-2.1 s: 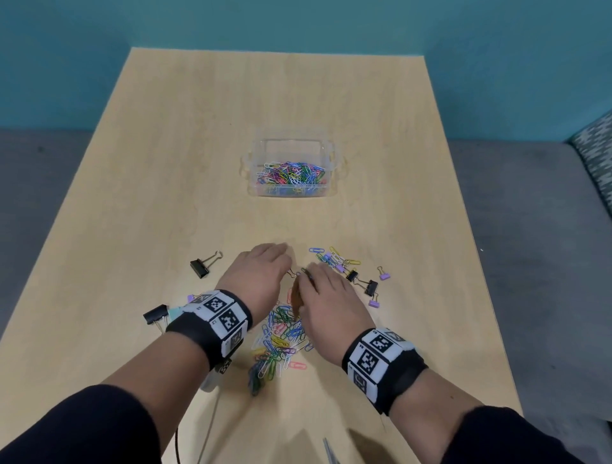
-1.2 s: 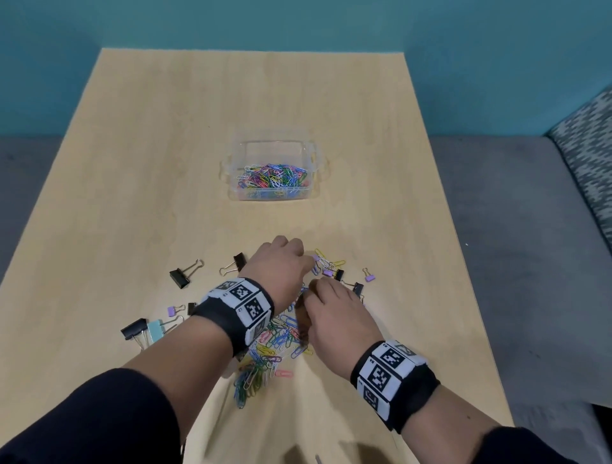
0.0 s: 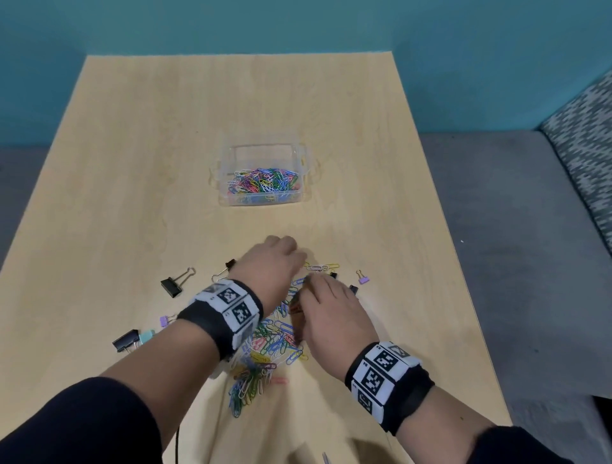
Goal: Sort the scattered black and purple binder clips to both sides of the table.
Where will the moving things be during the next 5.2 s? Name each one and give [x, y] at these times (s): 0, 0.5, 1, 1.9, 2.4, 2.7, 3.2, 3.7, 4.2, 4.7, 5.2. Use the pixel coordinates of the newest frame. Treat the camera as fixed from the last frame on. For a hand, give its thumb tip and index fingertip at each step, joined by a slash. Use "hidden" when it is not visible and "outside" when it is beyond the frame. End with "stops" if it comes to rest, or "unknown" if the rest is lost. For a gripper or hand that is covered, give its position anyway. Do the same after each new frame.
bunch of colored paper clips: [266, 349] [273, 361] [275, 359] [289, 353] [293, 341] [278, 319] [261, 337] [244, 351] [264, 348] [246, 354] [253, 339]
small black binder clip: [333, 276] [333, 276] [339, 286] [318, 290] [324, 283] [340, 276] stops
small purple binder clip: hidden hidden [335, 299] [325, 309] stops
left hand: [286, 273]/[298, 261] [295, 294]/[322, 265] [295, 298]/[329, 275] [286, 319]/[298, 296] [284, 326]/[291, 307] [272, 373]/[272, 340] [231, 401]/[234, 360] [223, 394]/[223, 358] [242, 369]/[251, 343] [246, 395]/[227, 340] [250, 355]/[243, 307]
right hand: [311, 320]/[308, 298] [341, 338]/[323, 316] [360, 335]/[341, 320] [337, 313]/[336, 296] [329, 285]/[333, 289] [328, 360]/[314, 334] [300, 351]/[294, 316] [260, 359]/[265, 321] [283, 363]/[278, 325] [264, 376]/[263, 336] [263, 352]/[249, 303]

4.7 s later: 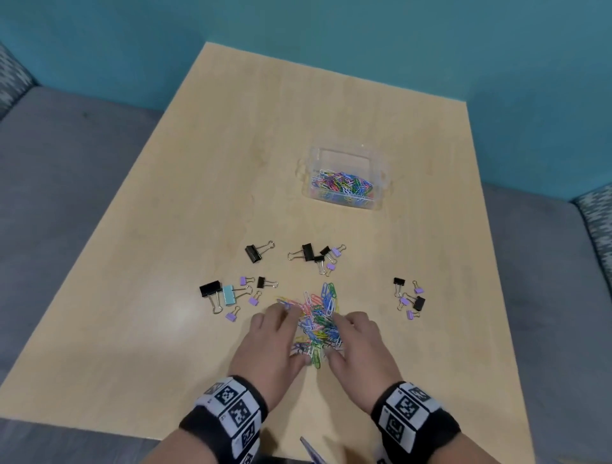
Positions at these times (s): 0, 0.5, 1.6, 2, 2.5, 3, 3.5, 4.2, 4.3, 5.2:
bunch of colored paper clips: [317, 325] [323, 315] [329, 314] [336, 309] [336, 309] [330, 318] [328, 314] [336, 304] stops
left hand: [311, 361]/[300, 310] [316, 328]/[316, 285] [313, 310]/[315, 311] [328, 208]/[329, 206] [320, 222]/[313, 212] [319, 334]/[322, 286] [303, 328]/[314, 318] [326, 269]/[326, 265] [329, 227]/[328, 224] [316, 346]/[318, 285]
right hand: [329, 349]/[330, 315] [326, 329]/[322, 284] [346, 309]/[342, 315] [366, 219]/[367, 215] [372, 238]/[368, 218] [334, 341]/[332, 292] [358, 321]/[339, 311] [362, 277]/[362, 275] [366, 236]/[368, 232] [351, 355]/[348, 295]

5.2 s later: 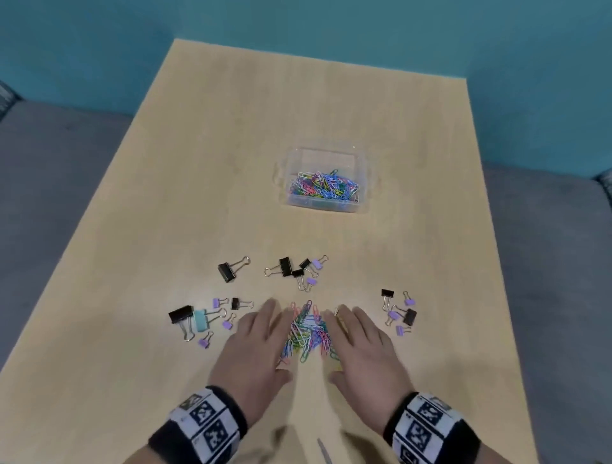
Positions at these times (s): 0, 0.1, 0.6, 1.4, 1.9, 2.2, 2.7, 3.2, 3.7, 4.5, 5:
bunch of colored paper clips: [308, 332] [309, 334] [308, 348] [316, 335] [316, 335] [316, 335] [309, 348] [308, 348] [308, 345] [318, 341] [318, 341]
left hand: [293, 373]/[293, 307] [296, 369]/[299, 309] [273, 357]/[296, 343] [303, 284]/[299, 283] [317, 176]/[317, 165] [310, 323]/[312, 297] [275, 391]/[279, 331] [281, 364]/[303, 343] [282, 335]/[294, 332] [312, 181]/[320, 176] [300, 308]/[311, 296]
right hand: [333, 379]/[327, 315] [323, 369]/[321, 312] [342, 351]/[320, 335] [336, 287]/[338, 285] [347, 174]/[348, 164] [343, 316]/[336, 283] [353, 373]/[336, 327] [342, 367]/[320, 349] [342, 350]/[323, 338] [357, 182]/[350, 182] [350, 314]/[335, 298]

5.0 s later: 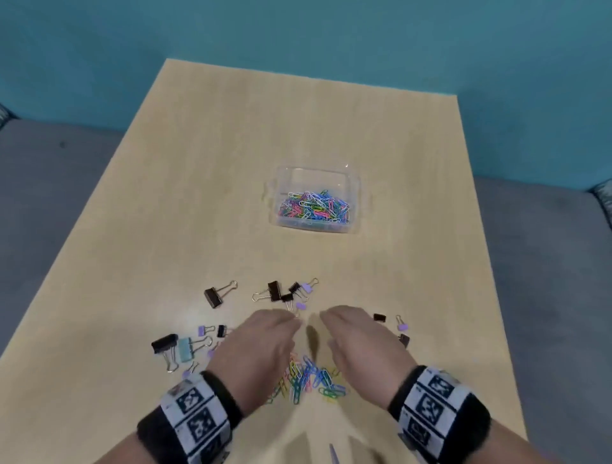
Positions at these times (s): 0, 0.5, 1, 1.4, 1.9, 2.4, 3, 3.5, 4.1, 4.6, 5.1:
bunch of colored paper clips: [308, 379] [296, 385] [293, 385] [295, 377] [295, 373] [297, 377] [297, 377] [296, 368] [297, 360] [301, 352] [303, 357]
left hand: [287, 340]/[298, 325] [278, 379]/[286, 365] [277, 406]/[286, 358] [261, 397]/[280, 387] [268, 357]/[275, 363] [288, 220]/[294, 218] [264, 381]/[266, 335] [283, 371]/[292, 343] [283, 353]/[280, 353] [276, 345]/[275, 354] [299, 192]/[302, 194]
right hand: [340, 343]/[324, 326] [325, 379]/[301, 352] [310, 414]/[301, 362] [334, 405]/[311, 390] [332, 366]/[322, 367] [347, 230]/[339, 227] [340, 386]/[324, 341] [306, 372]/[301, 343] [319, 355]/[319, 357] [322, 345]/[328, 351] [337, 202]/[339, 200]

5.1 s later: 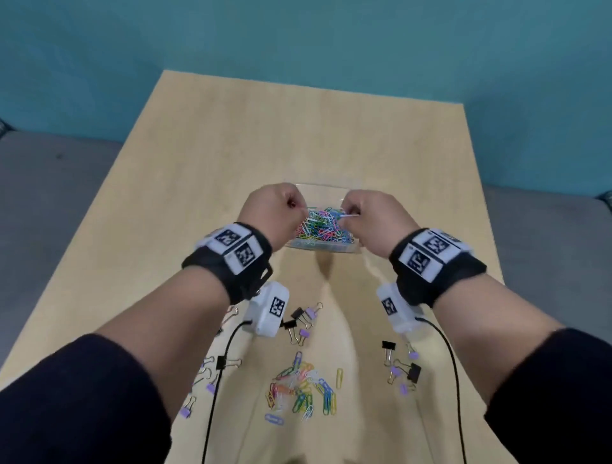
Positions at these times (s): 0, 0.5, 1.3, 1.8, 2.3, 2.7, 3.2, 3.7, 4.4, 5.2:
bunch of colored paper clips: [302, 387] [302, 387] [301, 410] [299, 391] [305, 395] [303, 402] [303, 402] [302, 400] [303, 385] [304, 384]
left hand: [301, 214]/[305, 216] [289, 390]/[307, 376] [287, 423]/[289, 366] [281, 383]/[289, 384] [288, 378]/[289, 386] [296, 254]/[296, 253] [281, 294]/[286, 285] [287, 402]/[289, 359] [283, 376]/[274, 384] [293, 221]/[292, 209]
right hand: [343, 223]/[344, 221] [344, 379]/[333, 369] [313, 430]/[313, 376] [324, 392]/[313, 387] [324, 381]/[324, 387] [352, 252]/[349, 256] [351, 293]/[345, 280] [312, 408]/[316, 377] [331, 380]/[328, 386] [345, 221]/[345, 209]

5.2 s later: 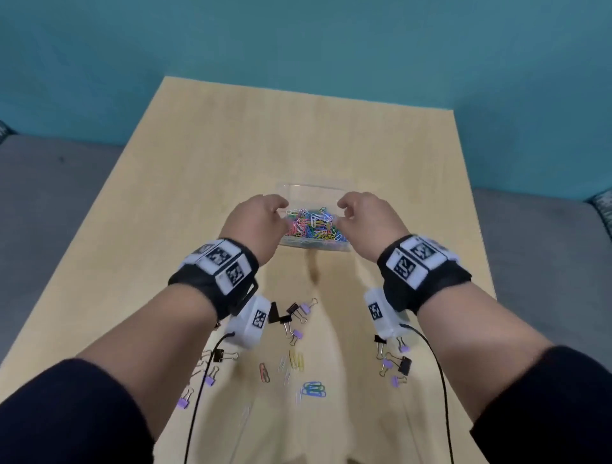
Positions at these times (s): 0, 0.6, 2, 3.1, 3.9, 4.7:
bunch of colored paper clips: [298, 375] [288, 381] [295, 369] [294, 373] [316, 218] [308, 232]
left hand: [289, 219]/[287, 208] [251, 434]/[267, 406] [273, 367]/[275, 368] [265, 362]/[272, 356] [295, 218]/[300, 211] [269, 393]/[263, 375]
right hand: [338, 220]/[339, 208] [323, 419]/[299, 391] [306, 367]/[308, 367] [318, 368]/[304, 368] [331, 220]/[334, 215] [296, 385]/[296, 364]

